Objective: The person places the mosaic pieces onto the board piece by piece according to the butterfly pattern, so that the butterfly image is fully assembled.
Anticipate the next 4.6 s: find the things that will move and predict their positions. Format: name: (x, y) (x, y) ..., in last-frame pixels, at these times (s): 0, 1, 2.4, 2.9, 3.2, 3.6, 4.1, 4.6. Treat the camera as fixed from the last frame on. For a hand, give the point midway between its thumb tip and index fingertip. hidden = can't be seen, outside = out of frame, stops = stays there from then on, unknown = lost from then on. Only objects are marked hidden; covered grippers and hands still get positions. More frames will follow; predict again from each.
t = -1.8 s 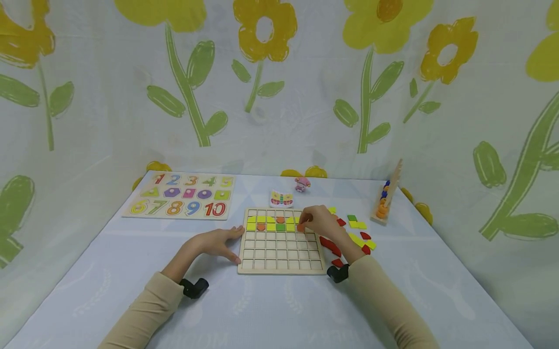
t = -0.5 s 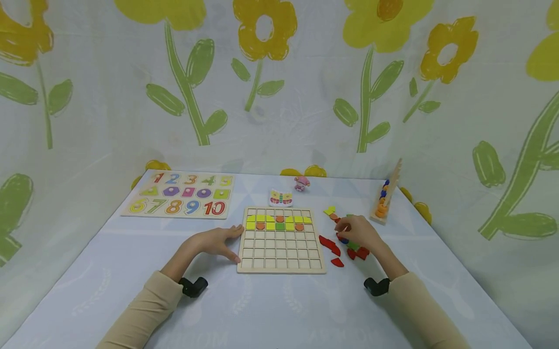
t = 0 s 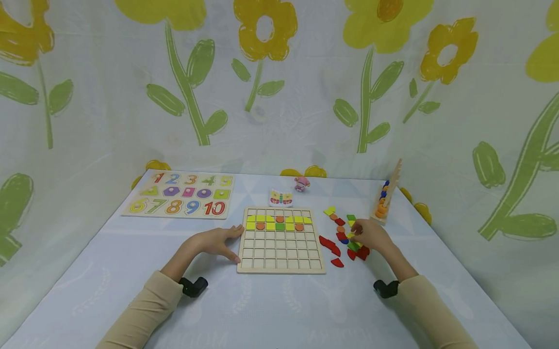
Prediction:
yellow square mosaic piece: (351, 236) (335, 229) (310, 227) stops
right hand: (350, 238) (333, 228) (308, 224) (309, 228) (317, 225) (343, 228) (347, 224) (330, 215)

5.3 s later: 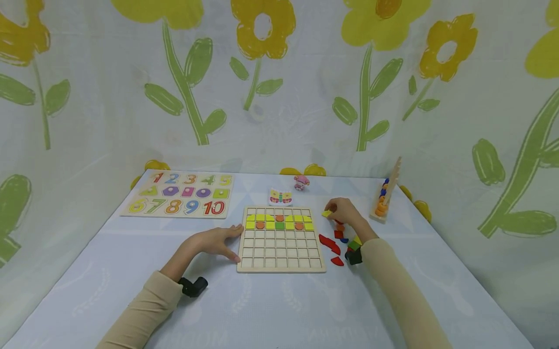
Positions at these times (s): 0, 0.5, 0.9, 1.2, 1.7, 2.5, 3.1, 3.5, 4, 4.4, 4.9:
yellow quarter-circle mosaic piece: (327, 213) (320, 212) (301, 213) (278, 218) (254, 226) (249, 231) stops
right hand: (325, 215) (318, 213) (299, 212) (277, 217) (251, 226) (245, 232) (247, 235) (250, 232) (284, 212) (312, 211) (342, 220)

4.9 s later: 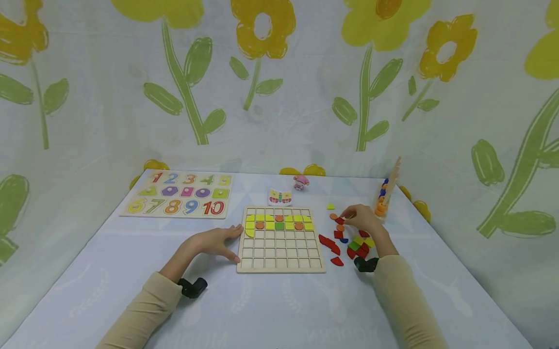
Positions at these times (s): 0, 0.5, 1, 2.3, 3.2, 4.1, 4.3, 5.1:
yellow square mosaic piece: (352, 222) (352, 222) (352, 222) (290, 228) (259, 232) stops
right hand: (341, 220) (352, 224) (352, 225) (289, 228) (258, 230) (268, 232) (283, 227) (348, 216)

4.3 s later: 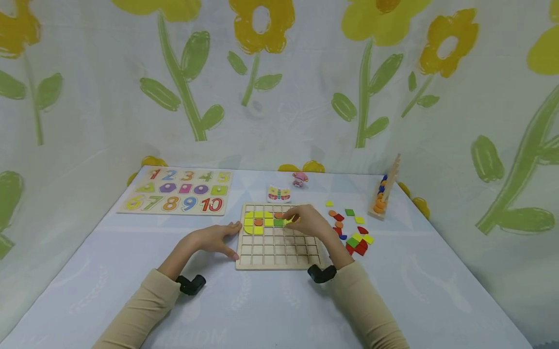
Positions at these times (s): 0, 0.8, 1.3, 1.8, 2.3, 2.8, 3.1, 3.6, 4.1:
yellow square mosaic piece: (359, 220) (358, 220) (358, 220) (355, 218) (330, 210) (291, 214) (274, 223) (270, 229) (269, 231)
right hand: (282, 224) (347, 213) (355, 220) (352, 217) (330, 207) (291, 212) (274, 222) (269, 228) (267, 231)

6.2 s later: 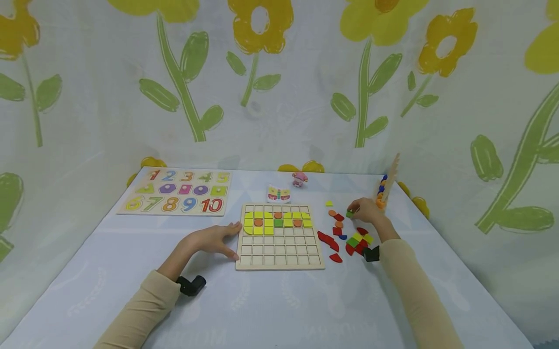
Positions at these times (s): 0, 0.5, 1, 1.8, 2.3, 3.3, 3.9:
green square mosaic piece: (350, 211) (350, 215) (327, 218) (283, 229) (279, 231) stops
right hand: (348, 215) (350, 214) (326, 216) (280, 226) (277, 229) (312, 229) (347, 234)

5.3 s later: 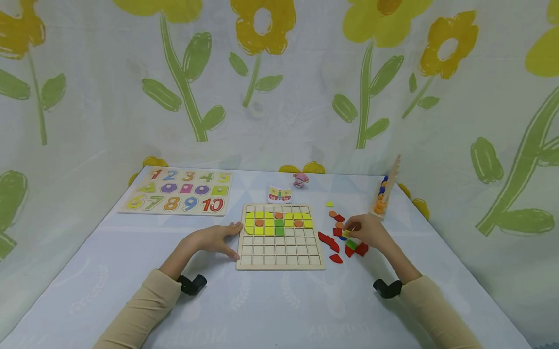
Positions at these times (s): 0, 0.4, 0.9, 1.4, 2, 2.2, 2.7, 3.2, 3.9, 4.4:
yellow square mosaic piece: (347, 233) (324, 231) (299, 231) (291, 230) stops
right hand: (344, 234) (322, 229) (296, 229) (287, 228) (287, 229) (287, 230) (294, 231) (323, 233) (359, 241) (370, 242)

